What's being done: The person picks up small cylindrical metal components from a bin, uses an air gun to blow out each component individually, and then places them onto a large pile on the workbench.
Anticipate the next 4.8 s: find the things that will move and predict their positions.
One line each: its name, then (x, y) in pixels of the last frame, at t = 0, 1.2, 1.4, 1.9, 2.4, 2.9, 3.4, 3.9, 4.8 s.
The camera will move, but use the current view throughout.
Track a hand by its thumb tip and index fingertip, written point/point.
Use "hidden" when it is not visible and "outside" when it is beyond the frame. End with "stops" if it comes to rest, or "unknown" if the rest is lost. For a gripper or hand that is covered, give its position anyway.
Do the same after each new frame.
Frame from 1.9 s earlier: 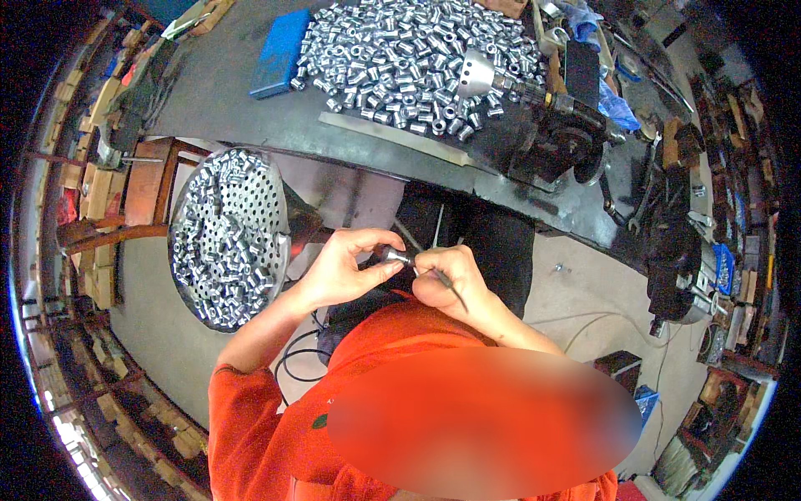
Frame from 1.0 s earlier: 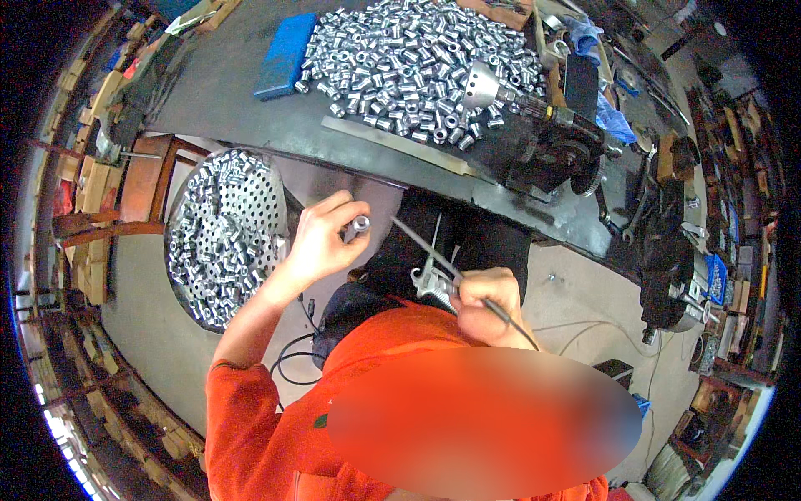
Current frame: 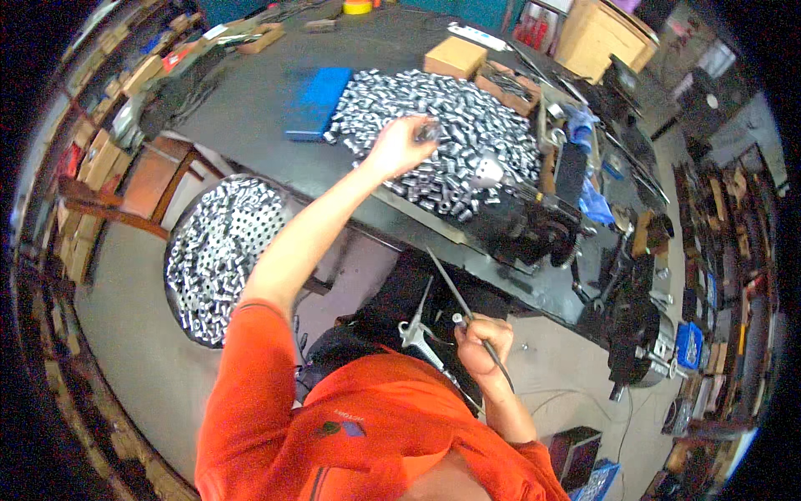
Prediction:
long thin metal file: (471, 317) (445, 322) (439, 323) (420, 316) (434, 311) (445, 334) (474, 319) (450, 322) (437, 321)
small steel plug gauge: (459, 321) (434, 324) (427, 327) (403, 309) (417, 305) (425, 336) (458, 319) (439, 323) (423, 323)
small cylindrical metal component: hidden (248, 211) (277, 220) (390, 304) (398, 289) (377, 273) (421, 194) hidden hidden
left hand: (430, 152)/(431, 134) (254, 215)/(247, 209) (283, 228)/(281, 217) (388, 307)/(396, 294) (402, 298)/(403, 289) (376, 278)/(384, 262) (416, 201)/(424, 185) (279, 185)/(284, 171) (292, 214)/(298, 218)
right hand: (461, 328)/(483, 344) (436, 342)/(453, 345) (428, 343)/(448, 344) (406, 333)/(420, 328) (421, 329)/(438, 329) (432, 355)/(459, 352) (455, 335)/(476, 343) (442, 334)/(461, 344) (424, 343)/(445, 341)

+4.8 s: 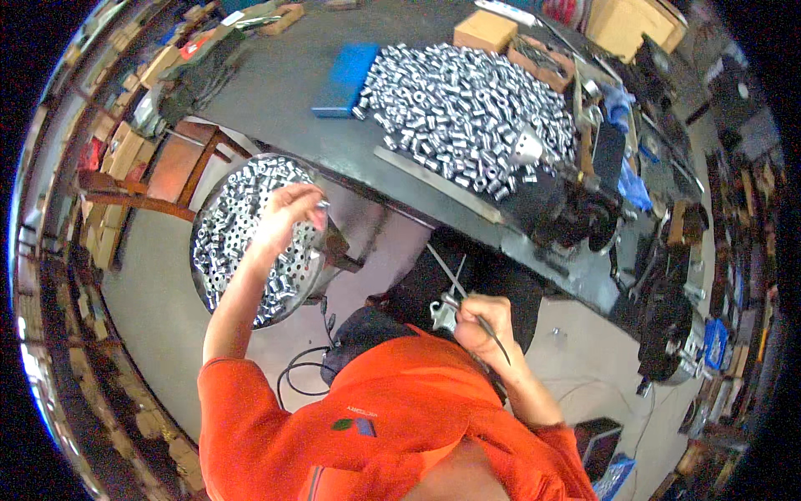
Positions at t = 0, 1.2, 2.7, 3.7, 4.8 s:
long thin metal file: (469, 303) (486, 314) (469, 306) (470, 310) (473, 299)
small steel plug gauge: (454, 304) (469, 316) (458, 310) (450, 310) (453, 293)
small cylindrical metal component: (319, 204) (402, 251) hidden hidden hidden
small cylindrical metal component: hidden hidden (265, 172) (393, 255) (428, 271)
left hand: (316, 193)/(322, 197) (408, 260)/(414, 246) (269, 182)/(271, 170) (391, 236)/(398, 241) (426, 282)/(429, 267)
right hand: (455, 326)/(476, 324) (470, 336)/(495, 334) (457, 329)/(476, 330) (453, 331)/(476, 330) (458, 319)/(478, 318)

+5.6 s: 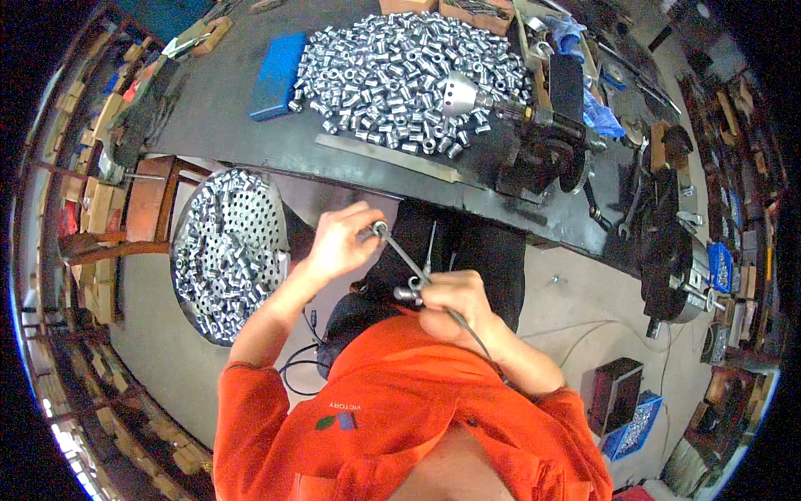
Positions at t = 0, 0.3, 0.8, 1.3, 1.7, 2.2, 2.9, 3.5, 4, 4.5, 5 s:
long thin metal file: (437, 293) (454, 293) (456, 284) (457, 281) (449, 282) (436, 285) (433, 272) (452, 280) (452, 309) (438, 301) (467, 288)
small steel plug gauge: (408, 294) (435, 299) (442, 290) (446, 285) (438, 284) (420, 289) (408, 271) (429, 276) (428, 315) (412, 305) (450, 296)
small cylindrical metal component: (377, 229) (392, 142) hidden hidden hidden hidden hidden hidden hidden hidden hidden
small cylindrical metal component: hidden hidden hidden hidden (221, 214) (300, 222) (386, 263) (379, 251) (371, 254) (382, 236) hidden
left hand: (379, 237)/(380, 221) (399, 151)/(390, 135) (285, 141)/(283, 127) (228, 218)/(219, 212) (227, 218)/(219, 219) (295, 230)/(293, 216) (381, 261)/(386, 256) (385, 261)/(388, 246) (370, 262)/(374, 244) (383, 239)/(390, 222) (370, 53)/(367, 41)
right hand: (426, 318)/(451, 310) (445, 319)/(467, 317) (445, 310)/(467, 310) (449, 298)/(471, 303) (447, 303)/(465, 305) (428, 309)/(451, 306) (421, 301)/(436, 292) (437, 307)/(459, 302) (446, 335)/(469, 326) (429, 324)/(447, 319) (458, 310)/(476, 316)

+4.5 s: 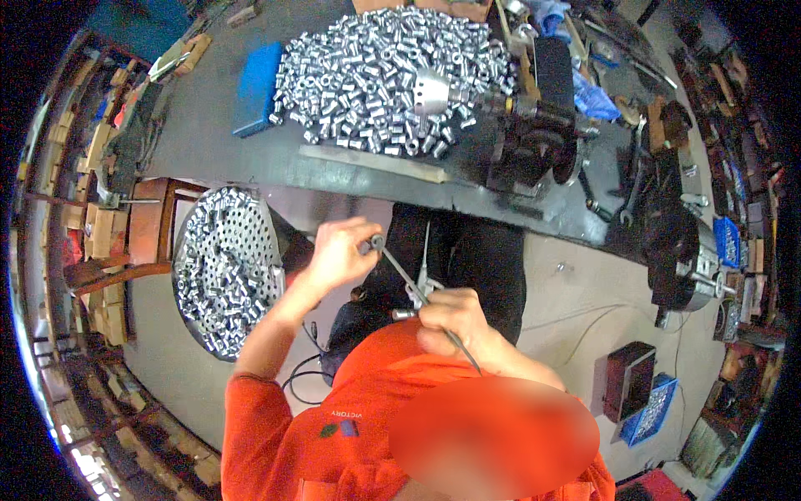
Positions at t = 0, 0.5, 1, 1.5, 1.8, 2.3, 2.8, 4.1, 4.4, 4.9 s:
long thin metal file: (432, 308) (461, 293) (444, 290) (448, 293) (425, 294) (420, 284) (428, 280) (489, 281) (453, 288) (445, 307)
small steel plug gauge: (405, 314) (444, 302) (433, 295) (437, 297) (399, 298) (395, 284) (407, 276) (472, 279) (438, 287) (428, 311)
silver air blow gun: (421, 283) (421, 283) (421, 283) (421, 283) (421, 283) (421, 283) (421, 283) (421, 283) (421, 283) (410, 312)
small cylindrical metal component: hidden hidden (227, 260) (223, 241) (326, 261) (379, 281) (393, 273) (364, 242) (387, 235) (402, 224)
left hand: (375, 246)/(380, 229) (340, 58)/(337, 46) (232, 263)/(223, 254) (233, 244)/(227, 237) (323, 271)/(325, 253) (378, 292)/(380, 272) (391, 284)/(394, 266) (369, 242)/(373, 237) (387, 226)/(391, 229) (413, 213)/(410, 220)
right hand: (424, 332)/(442, 326) (454, 315)/(472, 321) (440, 308)/(466, 310) (443, 313)/(466, 314) (416, 323)/(437, 311) (409, 310)/(421, 303) (416, 296)/(426, 294) (470, 303)/(480, 304) (443, 302)/(448, 298) (434, 329)/(443, 324)

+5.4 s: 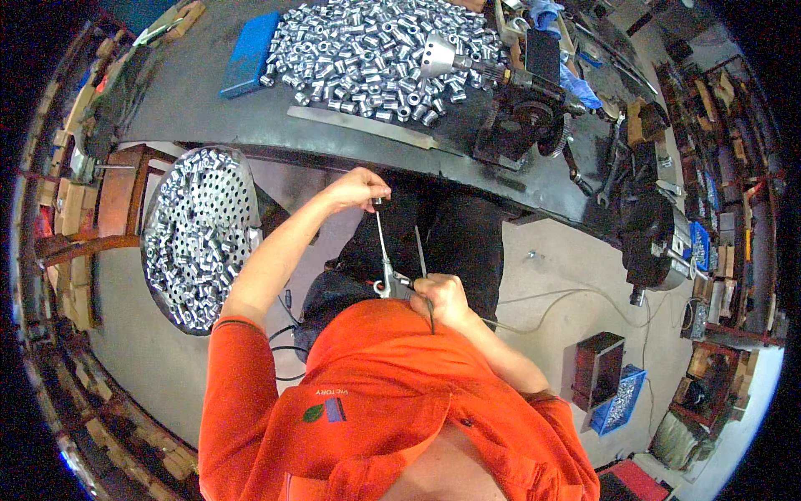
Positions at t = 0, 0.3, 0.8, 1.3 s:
long thin metal file: (425, 279) (428, 280) (429, 276) (435, 258)
small steel plug gauge: (405, 282) (408, 281) (413, 282) (419, 264)
right hand: (413, 300)/(422, 295) (415, 300)/(424, 295) (419, 298)/(432, 294) (426, 283)/(436, 282)

